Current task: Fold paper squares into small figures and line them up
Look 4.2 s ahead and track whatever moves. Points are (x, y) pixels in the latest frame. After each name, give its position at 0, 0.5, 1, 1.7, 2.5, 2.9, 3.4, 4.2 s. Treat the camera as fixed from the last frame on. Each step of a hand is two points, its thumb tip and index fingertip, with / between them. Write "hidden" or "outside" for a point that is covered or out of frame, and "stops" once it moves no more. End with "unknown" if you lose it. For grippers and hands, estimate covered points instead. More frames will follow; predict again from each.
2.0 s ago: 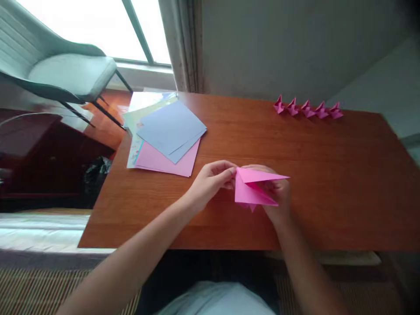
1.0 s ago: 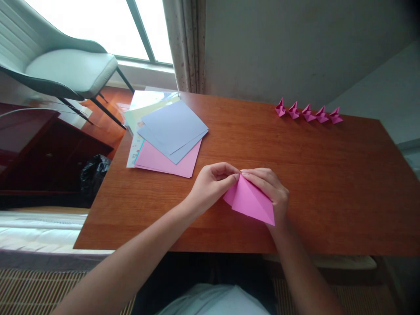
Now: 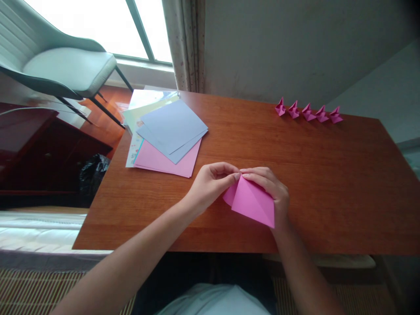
pink folded paper square: (251, 199) (252, 201) (251, 202) (247, 195) (233, 174) (234, 173) (234, 173) (247, 170)
left hand: (246, 176)/(242, 177) (247, 177)/(243, 178) (246, 176)/(241, 178) (252, 185)/(242, 176) (230, 162)/(225, 156) (231, 162)/(226, 158) (232, 164)/(225, 155) (240, 176)/(240, 174)
right hand: (250, 185)/(242, 177) (250, 185)/(242, 178) (250, 184)/(240, 178) (246, 182)/(241, 172) (246, 190)/(252, 158) (237, 191)/(250, 158) (241, 193)/(256, 154) (265, 180)/(271, 161)

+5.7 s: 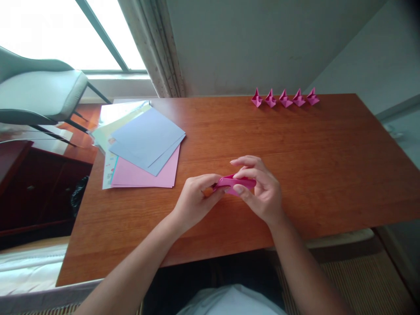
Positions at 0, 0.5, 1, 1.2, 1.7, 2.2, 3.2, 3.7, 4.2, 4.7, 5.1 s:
pink folded paper square: (233, 185) (234, 185) (233, 185) (231, 183) (229, 178) (233, 197) (230, 199) stops
left hand: (228, 187)/(228, 191) (226, 186)/(227, 190) (225, 186)/(226, 191) (224, 184)/(225, 189) (224, 182)/(224, 183) (228, 190)/(218, 200) (224, 183)/(223, 182) (226, 183)/(223, 187) (227, 184)/(224, 187) (226, 185)/(225, 187) (226, 183)/(226, 183)
right hand: (234, 186)/(234, 182) (237, 184)/(236, 181) (238, 179)/(237, 182) (240, 177)/(237, 180) (244, 173)/(242, 176) (234, 179)/(234, 182) (229, 180)/(228, 181) (227, 182)/(225, 183) (228, 182)/(227, 184) (229, 181)/(229, 185) (228, 181)/(229, 187)

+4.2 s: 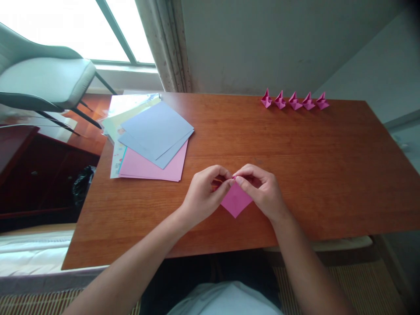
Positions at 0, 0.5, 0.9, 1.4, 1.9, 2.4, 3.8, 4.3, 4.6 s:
pink folded paper square: (236, 199) (236, 198) (235, 198) (238, 196) (243, 189) (242, 191) (238, 189) (238, 184) (238, 181)
right hand: (236, 179)/(234, 181) (236, 178)/(236, 182) (235, 178)/(236, 184) (238, 175)/(237, 180) (246, 168)/(244, 171) (241, 173)/(239, 176) (235, 179)/(235, 181) (235, 178)/(234, 179) (234, 179)/(238, 181)

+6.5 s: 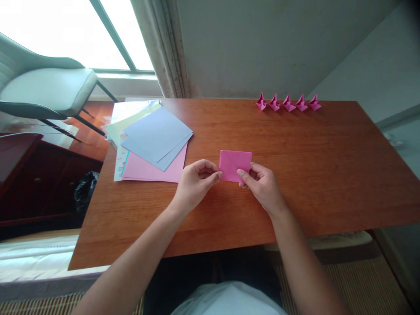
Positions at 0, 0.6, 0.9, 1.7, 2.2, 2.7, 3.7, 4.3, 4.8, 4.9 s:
pink folded paper square: (235, 166) (229, 179) (234, 182) stops
left hand: (226, 174)/(218, 174) (227, 174)/(227, 177) (230, 177)/(228, 181) (225, 194)/(236, 186) (224, 193)/(232, 188) (225, 193)/(232, 188) (226, 192)/(233, 188) (226, 195)/(236, 188) (230, 192)/(235, 189) (231, 193)/(235, 189)
right hand: (237, 171)/(236, 173) (231, 181)/(227, 178) (244, 167)/(244, 175) (245, 178)/(242, 177) (251, 176)/(250, 172) (252, 185)/(247, 178) (243, 194)/(238, 187) (246, 191)/(238, 189) stops

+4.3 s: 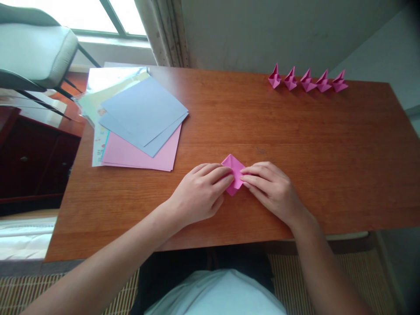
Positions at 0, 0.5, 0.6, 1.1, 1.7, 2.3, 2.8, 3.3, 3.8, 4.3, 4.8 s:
left hand: (224, 188)/(236, 181) (228, 185)/(234, 181) (229, 186)/(234, 181) (226, 190)/(234, 180) (241, 233)/(234, 194) (232, 201)/(233, 182) (229, 196)/(234, 180) (226, 193)/(234, 180) (226, 193)/(234, 181) (226, 192)/(234, 181) (228, 195)/(234, 184)
right hand: (247, 185)/(238, 181) (246, 186)/(237, 183) (247, 187)/(237, 185) (240, 171)/(227, 157) (239, 172)/(229, 157) (238, 173)/(228, 160) (249, 191)/(247, 173) (247, 188)/(241, 183) (250, 185)/(239, 181) (250, 185)/(239, 181) (251, 187)/(241, 184)

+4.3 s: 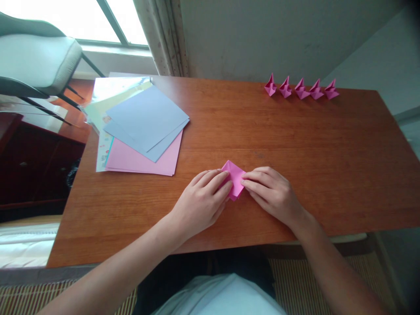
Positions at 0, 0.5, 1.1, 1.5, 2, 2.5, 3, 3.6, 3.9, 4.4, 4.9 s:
pink folded paper square: (234, 180) (233, 182) (234, 187) (234, 187) (233, 187) (232, 188) (230, 190) (229, 189) (229, 190) stops
left hand: (226, 196)/(234, 185) (228, 199)/(234, 188) (228, 196)/(232, 193) (229, 195)/(231, 193) (229, 195)/(232, 193) (229, 191)/(232, 188) (221, 184)/(228, 172) (219, 182)/(226, 172) (219, 184)/(227, 175) (222, 187)/(232, 178) (224, 193)/(232, 180)
right hand: (249, 188)/(239, 185) (250, 190)/(240, 187) (252, 193)/(243, 186) (249, 197)/(242, 186) (245, 194)/(241, 193) (245, 189)/(241, 192) (242, 183)/(239, 185) (236, 176)/(241, 185) stops

